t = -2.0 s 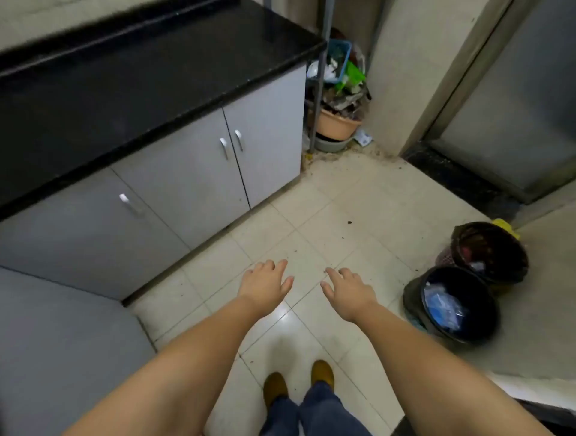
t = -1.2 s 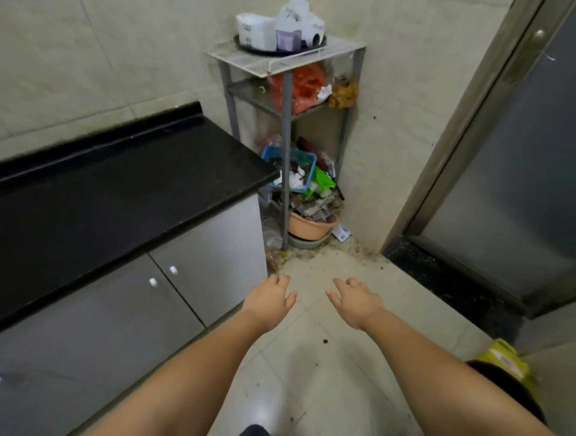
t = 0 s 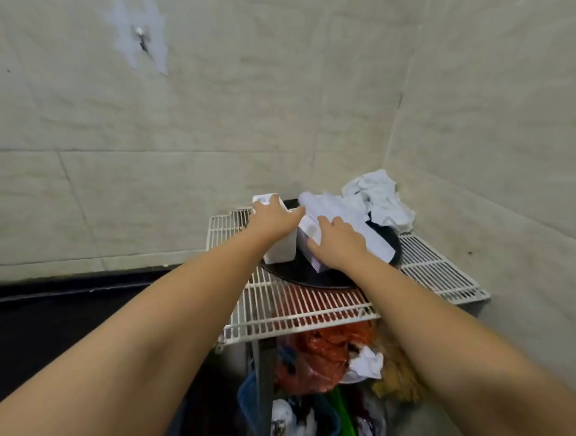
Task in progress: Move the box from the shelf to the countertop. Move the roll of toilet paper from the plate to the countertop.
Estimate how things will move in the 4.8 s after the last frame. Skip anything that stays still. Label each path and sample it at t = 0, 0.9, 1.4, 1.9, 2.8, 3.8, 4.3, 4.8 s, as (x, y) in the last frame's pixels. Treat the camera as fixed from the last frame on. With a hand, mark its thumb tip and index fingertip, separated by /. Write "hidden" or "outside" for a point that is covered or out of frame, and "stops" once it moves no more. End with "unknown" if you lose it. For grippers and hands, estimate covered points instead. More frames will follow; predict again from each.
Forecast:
white tissue pack with green logo: (277, 236) (65, 254) outside outside stops
purple and white cardboard box: (311, 247) (121, 221) (62, 379) (70, 383) (70, 383) (70, 383) (71, 382) outside
thick pale lilac roll: (356, 229) (356, 229) (356, 229) (356, 229) (328, 238) (164, 247) (153, 346) (101, 348)
white printed wrapping paper: (356, 229) (356, 229) (356, 229) (356, 229) (323, 242) (135, 219) (130, 318) (68, 325)
left hand: (300, 209)/(273, 198) (70, 245)/(51, 225) (4, 428)/outside (86, 317)/(80, 296) (288, 249)/(285, 243) (103, 282)/(113, 280) (125, 370)/(88, 354) (32, 379)/outside
right hand: (307, 235)/(320, 220) (131, 221)/(146, 200) (73, 408)/(89, 361) (120, 289)/(141, 279) (311, 211)/(334, 216) (141, 248)/(155, 217) (134, 353)/(160, 309) (88, 360)/(108, 308)

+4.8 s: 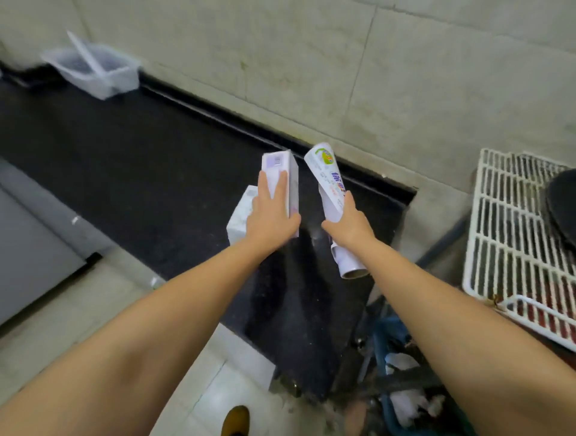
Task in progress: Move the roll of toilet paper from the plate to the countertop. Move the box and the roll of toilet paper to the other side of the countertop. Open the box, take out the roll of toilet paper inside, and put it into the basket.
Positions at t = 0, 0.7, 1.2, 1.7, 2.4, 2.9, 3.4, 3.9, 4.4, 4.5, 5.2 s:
purple and white cardboard box: (281, 189) outside outside (4, 115) (65, 111) (36, 73) (2, 44) outside outside outside (5, 32)
thick pale lilac roll: (338, 220) (123, 200) (83, 169) (120, 152) (139, 161) (145, 166) stops
white printed wrapping paper: (330, 187) (64, 169) (15, 132) (71, 108) (101, 113) (98, 129) stops
left hand: (295, 213)/(283, 173) outside outside (15, 132)/(15, 106) (56, 129)/(75, 106) (32, 88)/(39, 71) (22, 63)/(34, 44) (5, 49)/(7, 25) (6, 53)/(7, 24) (7, 51)/(3, 19) (25, 53)/(26, 29)
right hand: (325, 223)/(350, 190) (84, 206)/(97, 171) (27, 162)/(49, 141) (72, 131)/(95, 119) (84, 133)/(116, 124) (41, 59)/(77, 62) (15, 46)/(40, 38) (39, 43)/(39, 31) (10, 21)/(14, 22) (12, 20)/(24, 14) (19, 35)/(25, 36)

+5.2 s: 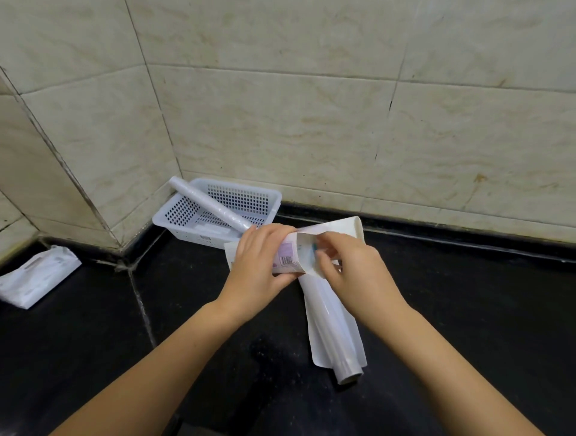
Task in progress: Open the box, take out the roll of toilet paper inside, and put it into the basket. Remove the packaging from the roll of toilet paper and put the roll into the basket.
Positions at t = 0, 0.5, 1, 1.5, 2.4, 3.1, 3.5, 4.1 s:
purple and white cardboard box: (284, 253) (271, 255) (254, 246) (244, 250) (228, 302) stops
thick pale lilac roll: (329, 322) (329, 322) (329, 322) (329, 322) (329, 322) (329, 322) (328, 329) (346, 275)
white printed wrapping paper: (347, 325) (347, 325) (347, 325) (347, 325) (347, 325) (347, 325) (342, 316) (313, 290)
clear plastic bag bundle: (311, 255) (315, 254) (318, 253) (311, 257) (202, 208) (222, 222) stops
left hand: (302, 269)/(294, 232) (294, 279)/(303, 248) (277, 262)/(282, 233) (271, 265)/(272, 234) (202, 232)/(203, 225) (196, 241)/(204, 226) (307, 289)/(301, 291) (299, 305)/(306, 306)
right hand: (318, 253)/(313, 247) (315, 269)/(316, 281) (341, 257)/(321, 254) (315, 258)/(316, 259) (222, 207)/(220, 211) (251, 205)/(254, 205) (316, 288)/(323, 277) (337, 269)/(339, 255)

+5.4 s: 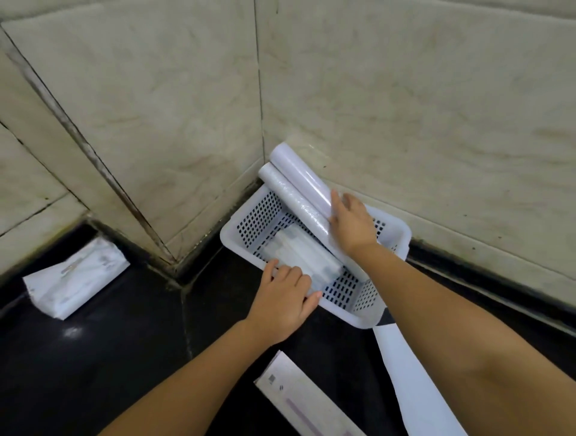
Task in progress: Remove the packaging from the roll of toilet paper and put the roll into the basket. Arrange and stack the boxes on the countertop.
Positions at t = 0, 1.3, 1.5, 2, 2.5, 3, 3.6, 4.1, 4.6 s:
white tissue pack with green logo: hidden hidden hidden outside outside outside (167, 389) (137, 304) (100, 287)
thick pale lilac roll: (308, 184) (326, 203) stops
opened soft white tissue pack: (76, 278) (76, 278) (76, 278) (76, 278) (76, 278) (76, 278) (76, 278) (82, 270) (17, 267)
left hand: (315, 290)/(300, 295) outside outside outside outside outside outside (57, 293)/(38, 270) outside
right hand: (333, 216)/(337, 187) outside outside outside outside outside (151, 417)/(182, 326) (119, 303)/(153, 275) (92, 278)/(133, 263)

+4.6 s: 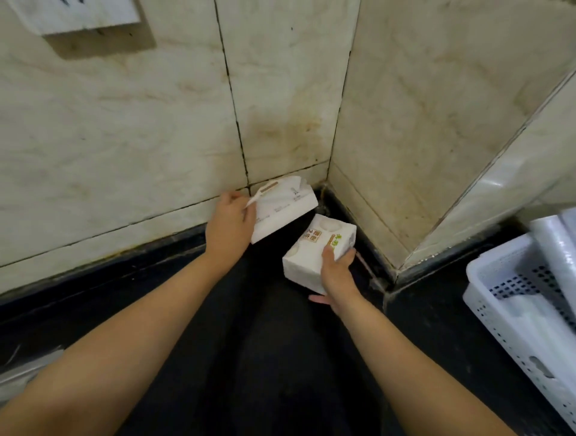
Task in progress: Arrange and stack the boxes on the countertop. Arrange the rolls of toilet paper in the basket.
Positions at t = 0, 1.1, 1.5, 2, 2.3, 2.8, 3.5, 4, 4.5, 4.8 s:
white tissue pack with green logo: (319, 252) (300, 236) stops
thin shiny white roll: (558, 256) (558, 256) (558, 256) (558, 256) (558, 256) (558, 256) (558, 256) (558, 256) (558, 294) (554, 303)
clear plastic bag bundle: (549, 333) (549, 333) (549, 333) (544, 328) (542, 333) outside (565, 380) (559, 359) outside outside
whitish plastic bag bundle: hidden hidden hidden (519, 342) (531, 352) (557, 354) outside (559, 338) (573, 365) outside
opened soft white tissue pack: (281, 207) (310, 210) stops
left hand: (249, 202)/(249, 203) (390, 268)/(391, 255) (546, 299)/(546, 304) (520, 311)/(511, 285) (518, 336)/(489, 299) (527, 322)/(521, 318) (543, 289)/(546, 280) (511, 296)/(517, 296) (518, 335)/(542, 332) (518, 333)/(535, 331)
right hand: (329, 245)/(353, 246) (478, 311)/(454, 294) (553, 363)/(567, 335) (552, 341)/(558, 317) (541, 349)/(547, 344) (563, 338)/(547, 326) (538, 348)/(521, 334) (561, 359)/(529, 343) outside outside

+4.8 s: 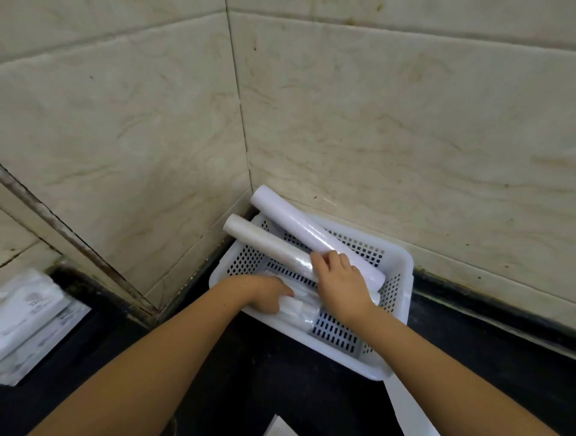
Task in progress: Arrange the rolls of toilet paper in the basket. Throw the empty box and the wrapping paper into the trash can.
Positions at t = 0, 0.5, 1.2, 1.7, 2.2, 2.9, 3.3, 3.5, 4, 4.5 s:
purple and white cardboard box: (279, 428) (279, 428) (279, 428) outside outside hidden hidden hidden hidden hidden
white printed wrapping paper: (408, 409) (408, 409) (408, 409) outside outside hidden hidden hidden hidden hidden
thin shiny white roll: (297, 258) (303, 262) (306, 259) (306, 269) (306, 269) hidden hidden hidden hidden hidden
left hand: (275, 303)/(294, 288) (301, 249)/(298, 262) (302, 250)/(298, 254) outside outside unknown
right hand: (328, 287)/(316, 256) (338, 266)/(346, 245) (382, 258)/(374, 232) outside outside unknown

